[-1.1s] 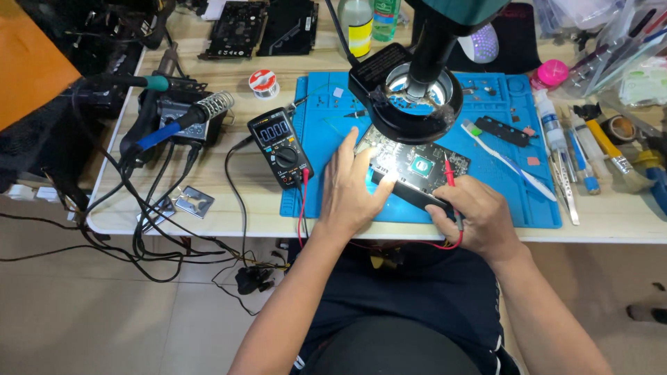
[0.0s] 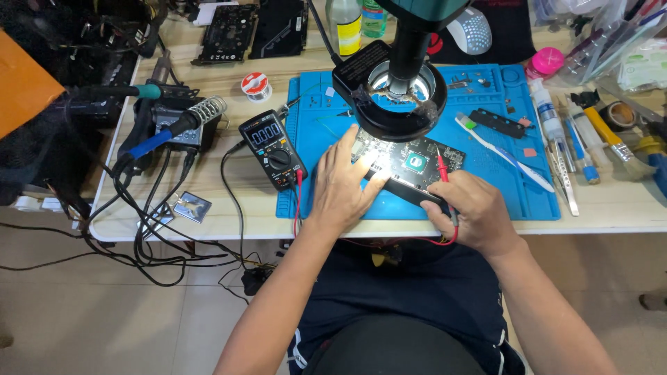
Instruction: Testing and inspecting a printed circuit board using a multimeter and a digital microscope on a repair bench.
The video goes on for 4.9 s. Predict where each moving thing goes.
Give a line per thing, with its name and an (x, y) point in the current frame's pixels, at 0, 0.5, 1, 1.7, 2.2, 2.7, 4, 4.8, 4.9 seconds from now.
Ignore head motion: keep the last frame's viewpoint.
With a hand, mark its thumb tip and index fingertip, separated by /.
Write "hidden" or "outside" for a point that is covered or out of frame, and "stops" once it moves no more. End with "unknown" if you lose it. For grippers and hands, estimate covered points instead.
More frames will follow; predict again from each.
left hand: (385, 176)/(369, 165) (384, 176)/(370, 165) (385, 177)/(367, 147) (387, 177)/(366, 161) (386, 178)/(364, 162) (385, 179)/(365, 162) (388, 192)/(368, 134) (386, 185)/(361, 128) (386, 185)/(360, 128)

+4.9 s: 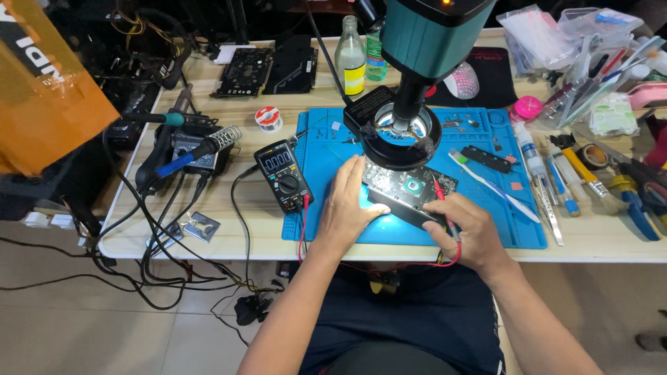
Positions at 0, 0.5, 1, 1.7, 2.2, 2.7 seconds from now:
red multimeter probe: (442, 200) (440, 178) (431, 175) (423, 175) stops
right hand: (426, 220)/(424, 207) (418, 183)/(415, 175) (407, 179)/(406, 174) (402, 182)/(405, 176) (406, 183)/(409, 177) (401, 180)/(402, 182)

